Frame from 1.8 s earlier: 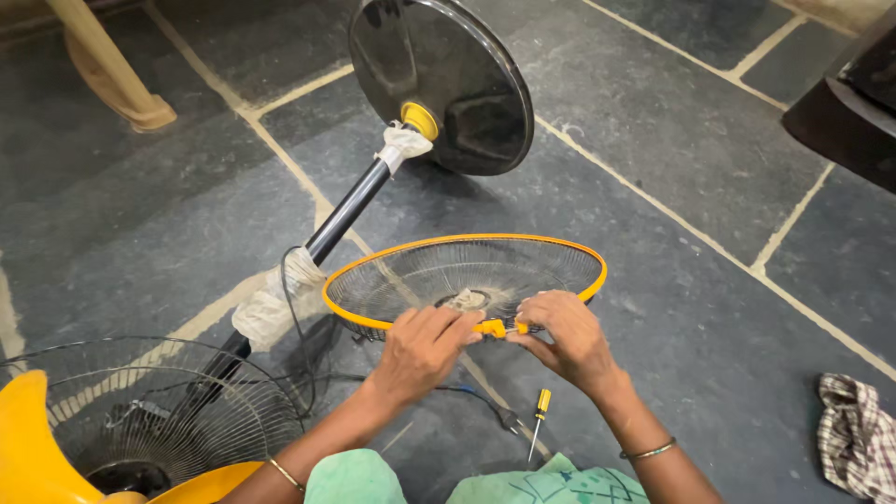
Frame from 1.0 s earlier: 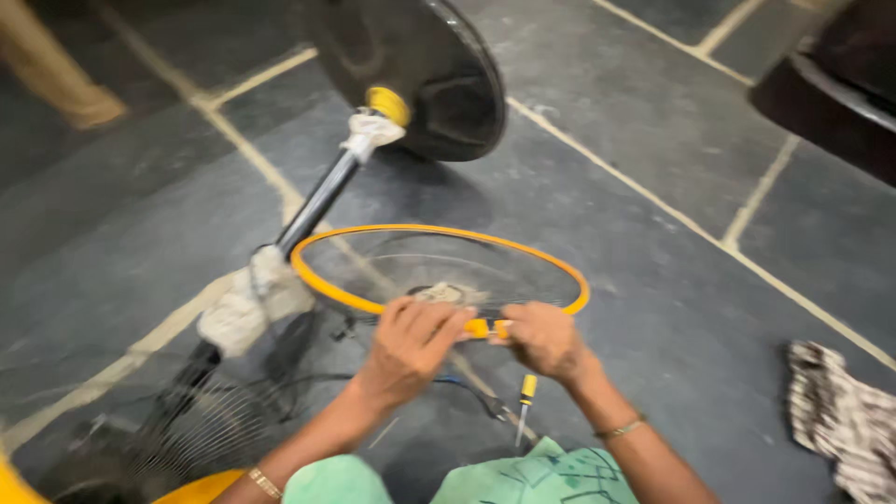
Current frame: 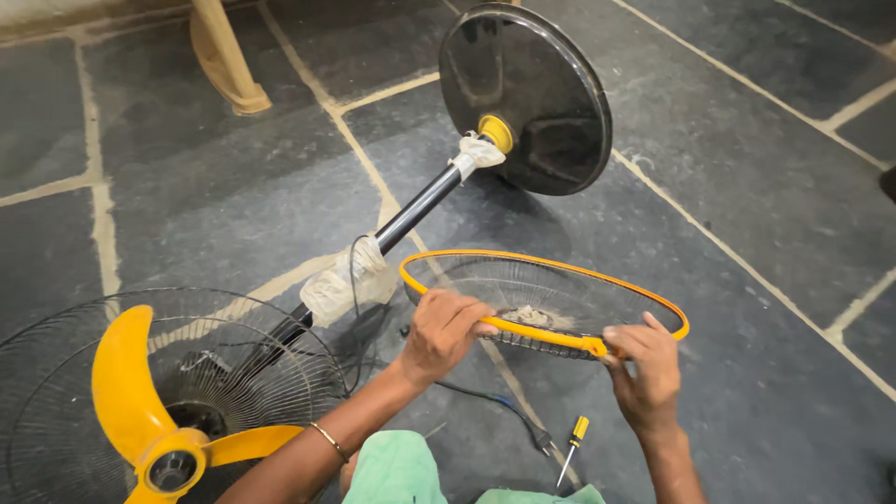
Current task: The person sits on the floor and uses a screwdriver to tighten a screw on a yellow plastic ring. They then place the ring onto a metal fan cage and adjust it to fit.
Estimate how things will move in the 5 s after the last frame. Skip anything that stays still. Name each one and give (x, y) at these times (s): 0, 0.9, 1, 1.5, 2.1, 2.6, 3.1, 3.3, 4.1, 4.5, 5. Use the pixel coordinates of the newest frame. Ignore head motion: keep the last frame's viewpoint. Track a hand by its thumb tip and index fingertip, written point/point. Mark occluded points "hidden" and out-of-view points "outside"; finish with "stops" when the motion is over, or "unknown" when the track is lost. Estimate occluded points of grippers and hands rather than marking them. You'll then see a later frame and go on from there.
wire fan cage with yellow ring: (540, 304) (536, 302) (536, 300) (529, 301) (527, 309) (522, 312) (515, 304) (514, 303) (519, 307) (517, 321) (515, 326)
left hand: (493, 327)/(485, 312) (490, 327)/(477, 312) (485, 327)/(472, 313) (451, 324)/(442, 311) (510, 369)/(510, 337) (516, 359)/(522, 340) (507, 357)/(515, 337) (508, 351)/(513, 335) (510, 351)/(512, 341) (523, 350)/(521, 335) (513, 337)/(513, 324)
right hand: (599, 350)/(613, 337) (563, 339)/(580, 319) (561, 337)/(578, 317) (585, 346)/(602, 340) (570, 360)/(578, 363) (559, 359)/(570, 360) (570, 353)/(579, 339) (566, 353)/(573, 341) (546, 365)/(559, 342) (553, 351)/(568, 333) (542, 344)/(557, 325)

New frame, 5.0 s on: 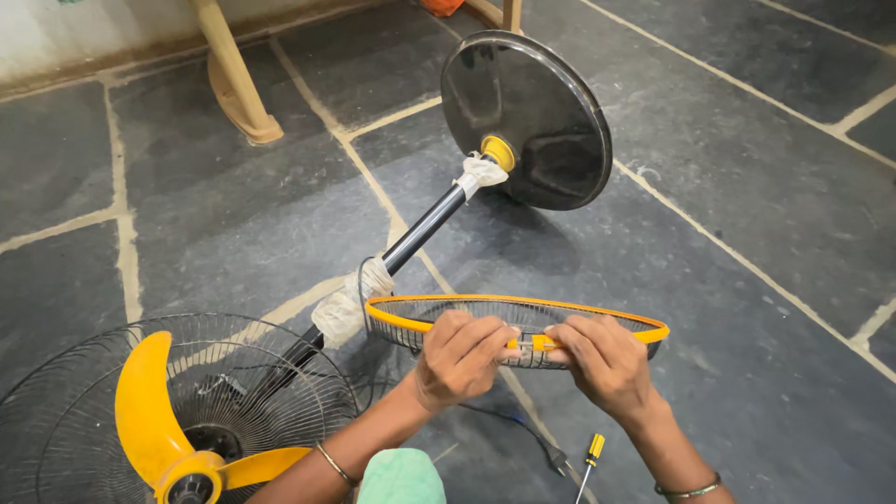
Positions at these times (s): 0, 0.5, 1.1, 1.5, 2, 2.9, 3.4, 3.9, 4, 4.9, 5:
wire fan cage with yellow ring: (515, 330) (515, 327) (513, 331) (514, 335) (513, 337) (513, 340) (515, 349) (513, 382) (520, 401) (508, 377) (510, 373)
left hand: (513, 341)/(511, 328) (511, 344)/(508, 330) (503, 349)/(503, 343) (509, 362)/(509, 358) (505, 367)/(500, 359) (509, 366)/(498, 365) (473, 352)/(426, 296) (529, 405)/(460, 302) (503, 369)/(448, 286) (426, 346)/(433, 295) (426, 347)/(436, 297)
right hand: (543, 348)/(557, 328) (545, 357)/(557, 336) (541, 377)/(556, 354) (539, 386)/(552, 365) (536, 391)/(547, 370) (534, 404)/(557, 383) (519, 423)/(543, 416) (512, 439)/(510, 404) (481, 442)/(484, 394) (441, 314)/(433, 284) (440, 315)/(433, 287)

